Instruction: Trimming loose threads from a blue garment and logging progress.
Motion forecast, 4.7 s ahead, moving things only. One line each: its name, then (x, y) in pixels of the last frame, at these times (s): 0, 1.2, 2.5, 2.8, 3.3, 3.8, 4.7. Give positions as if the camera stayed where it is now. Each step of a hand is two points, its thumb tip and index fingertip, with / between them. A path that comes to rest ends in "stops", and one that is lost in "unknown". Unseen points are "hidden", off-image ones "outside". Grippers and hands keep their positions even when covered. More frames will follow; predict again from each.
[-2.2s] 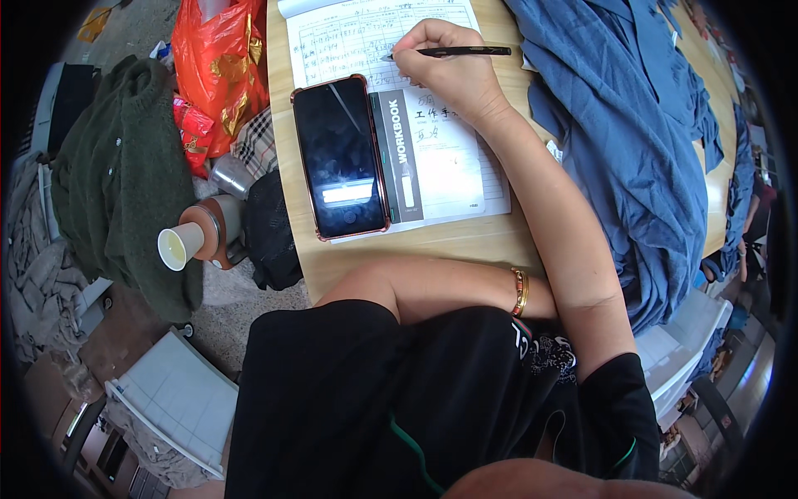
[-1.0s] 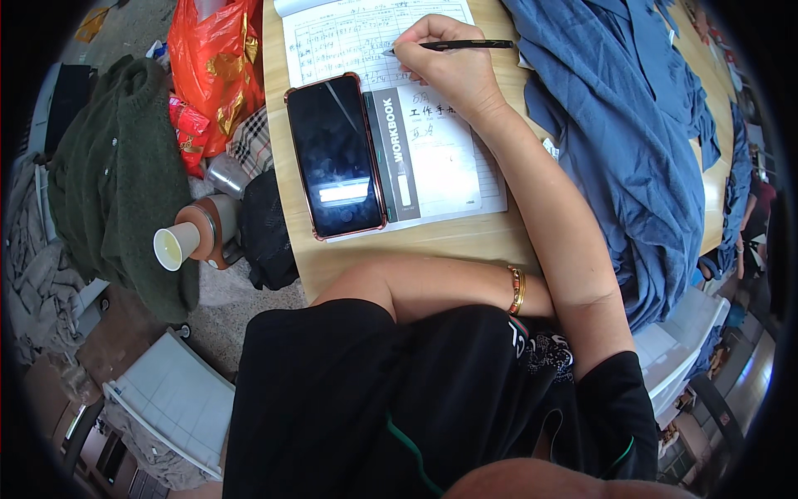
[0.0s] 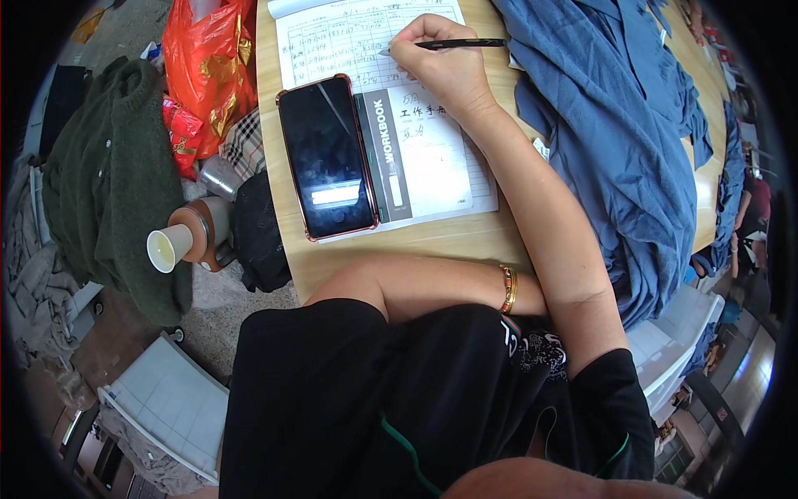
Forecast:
black pen: (445, 44) (455, 34) (366, 50) stops
metal thread snips: hidden hidden (595, 351) (608, 367) (585, 322) (640, 386) hidden
blue collared shirt: hidden hidden (612, 213) (612, 213) (590, 204) (638, 280) (651, 253)
left hand: (559, 323)/(571, 315) (561, 321)/(571, 314) (568, 345)/(576, 342) (580, 331)/(604, 332) (636, 139)/(636, 121) (740, 187)/(748, 181) (654, 327)/(649, 326)
right hand: (391, 46)/(394, 49) (401, 41)/(399, 44) (588, 351)/(595, 330) (609, 364)/(606, 344) (580, 317)/(578, 310) (635, 392)/(638, 383) (649, 394)/(662, 384)

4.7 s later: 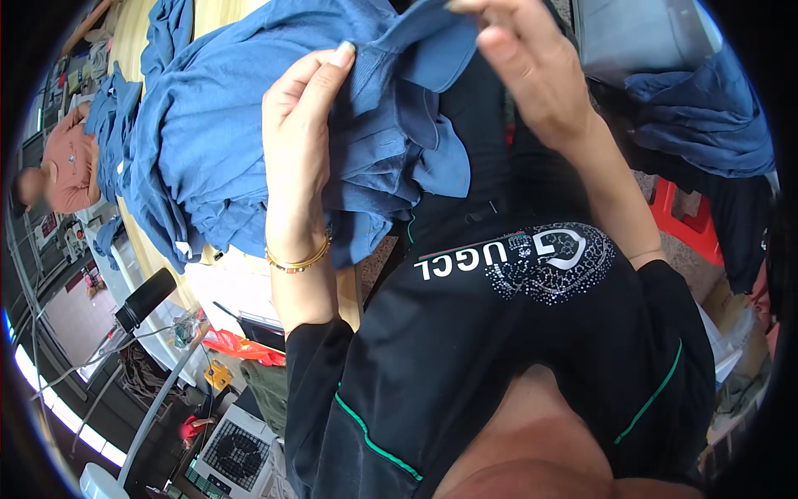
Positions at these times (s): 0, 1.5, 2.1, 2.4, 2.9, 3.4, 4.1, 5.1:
metal thread snips: hidden (376, 67) outside (388, 6) (355, 79) (353, 76) (339, 76) (285, 114)
blue collared shirt: (268, 87) (247, 121) (296, 113) (303, 111) (299, 133) (295, 133) (287, 143) (207, 245)
left hand: (344, 55)/(363, 51) (332, 63)/(365, 62) (275, 108)/(289, 88) (262, 94)/(285, 86) (287, 99)/(297, 85) (270, 91)/(282, 75) (268, 97)/(282, 80) (221, 163)/(195, 154)
right hand: (503, 63)/outside (405, 89)/(393, 69) (406, 19)/(412, 5) (368, 41)/outside (355, 109)/(313, 73) (364, 88)/(316, 65) (353, 86)/(316, 69) (309, 121)/(278, 107)

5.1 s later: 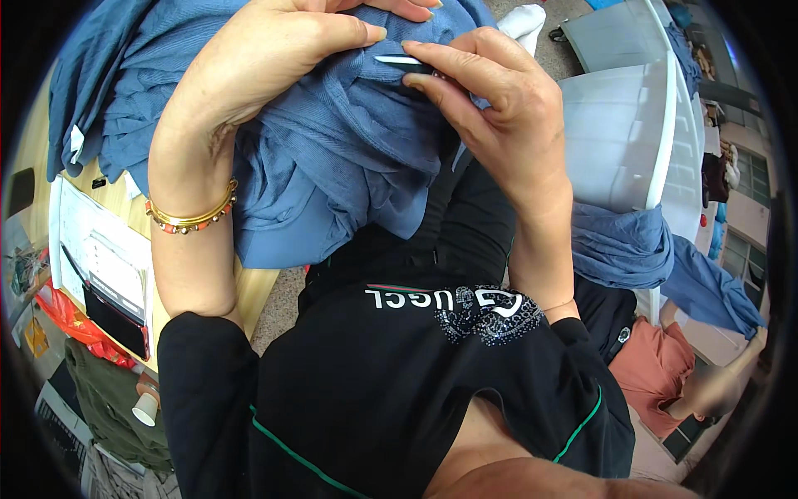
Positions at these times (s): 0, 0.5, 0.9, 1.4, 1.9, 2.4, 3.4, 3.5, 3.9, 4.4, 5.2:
metal thread snips: (409, 64) (558, 150) (543, 144) (485, 148) (453, 139) (466, 151) (568, 142) (567, 147) (486, 101) (583, 125) (550, 170)
blue collared shirt: (324, 112) outside hidden outside outside hidden hidden hidden hidden hidden hidden
blue collared shirt: hidden hidden (324, 65) (324, 65) (340, 90) (373, 81) (422, 31) (431, 24) (380, 11) (439, 16) (482, 89)
left hand: (374, 38)/(441, 6) (370, 114)/(424, 67) unknown
right hand: (418, 91)/(417, 53) (555, 167)/(552, 146) (547, 164)/(545, 148) (463, 161)/(466, 129) (431, 147)/(428, 128) (438, 161)/(437, 167) (590, 125)/(583, 106) (578, 129)/(558, 103) (468, 95)/(455, 91) (558, 112)/(550, 120) (541, 161)/(516, 152)

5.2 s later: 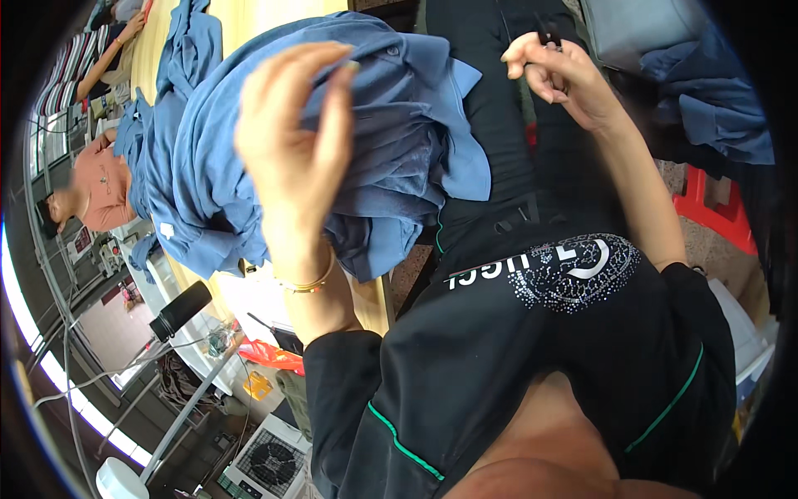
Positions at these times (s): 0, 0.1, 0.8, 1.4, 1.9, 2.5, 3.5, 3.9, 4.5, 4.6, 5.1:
metal thread snips: (551, 44) (540, 48) (481, 18) (448, 47) (569, 9) (448, 76) (459, 68) (440, 41) (371, 104) (369, 103) (416, 34)
blue collared shirt: (330, 94) (330, 94) (348, 82) (362, 75) (349, 72) (331, 85) (313, 95) (306, 110) (287, 116) (287, 116) (290, 108)
left hand: (331, 69)/(330, 49) (359, 73)/(360, 57) (364, 65)/(377, 47) (341, 45)/(355, 30) (409, 78)/(407, 77) (371, 83)/(389, 68) (394, 99)/(403, 82) (324, 120)/(332, 98) (325, 123)/(337, 101) (325, 122)/(337, 101) (306, 124)/(299, 106)
right hand: (528, 44)/(503, 56) (515, 57)/(496, 64) (450, 50)/(450, 41) (432, 54)/(428, 29) (536, 43)/(538, 37) (456, 92)/(438, 49) (433, 82)/(437, 67) (419, 68)/(410, 39) (388, 112)/(353, 84) (388, 110)/(352, 76) (376, 70)/(387, 60)

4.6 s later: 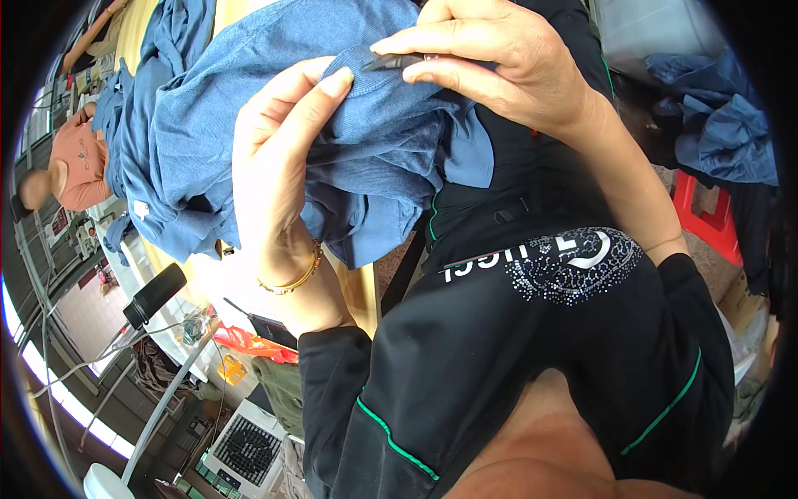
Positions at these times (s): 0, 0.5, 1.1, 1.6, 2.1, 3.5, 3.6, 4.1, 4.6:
metal thread snips: (399, 61) outside (344, 70) (332, 52) hidden (521, 42) (499, 69) (489, 132) (411, 56)
blue collared shirt: (293, 69) (302, 56) (274, 97) (254, 76) (221, 45) (160, 53) stops
blue collared shirt: hidden hidden hidden hidden (356, 105) (356, 105) (356, 105) (330, 116) (321, 125)
left hand: (338, 79)/(354, 59) (313, 82)/(307, 60) (281, 82)/(280, 48) (308, 83)/(298, 39) unknown
right hand: (418, 73)/(384, 27) (419, 22)/(431, 15) (366, 73)/(327, 44) (385, 51)/(355, 19) (615, 13)/outside (494, 56)/(475, 34) (470, 86)/(452, 61) (471, 187)/(462, 165) (409, 88)/(381, 54)

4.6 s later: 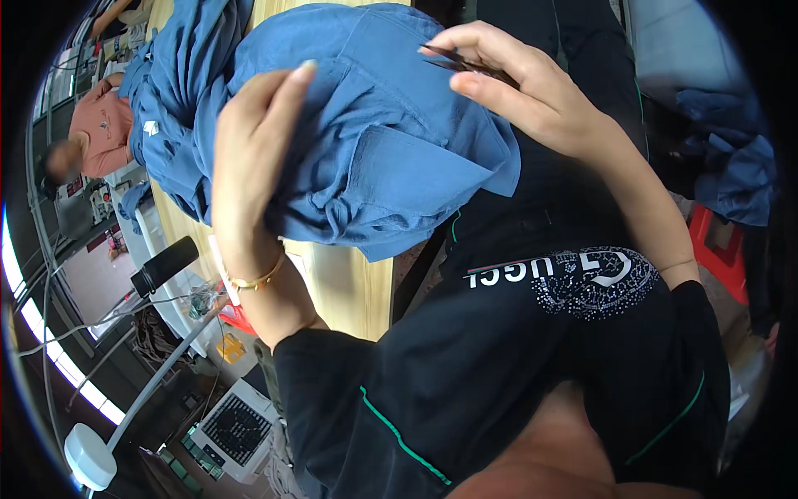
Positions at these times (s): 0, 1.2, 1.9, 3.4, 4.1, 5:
metal thread snips: (459, 62) (357, 87) (304, 127) (548, 87) (549, 106) (507, 41)
blue collared shirt: (362, 119) (316, 143) (311, 170) (213, 13) stops
blue collared shirt: hidden hidden hidden (388, 101) (340, 100) (401, 36)
left hand: (298, 78)/(298, 81) (277, 135)/(284, 129) (262, 129)/(279, 119) (328, 28)/outside (206, 7)/outside (390, 22)/outside
right hand: (455, 93)/(429, 56) (367, 100)/(335, 69) (329, 119)/(291, 104) (524, 99)/(511, 58) (504, 119)/(489, 69) (496, 43)/(497, 13)

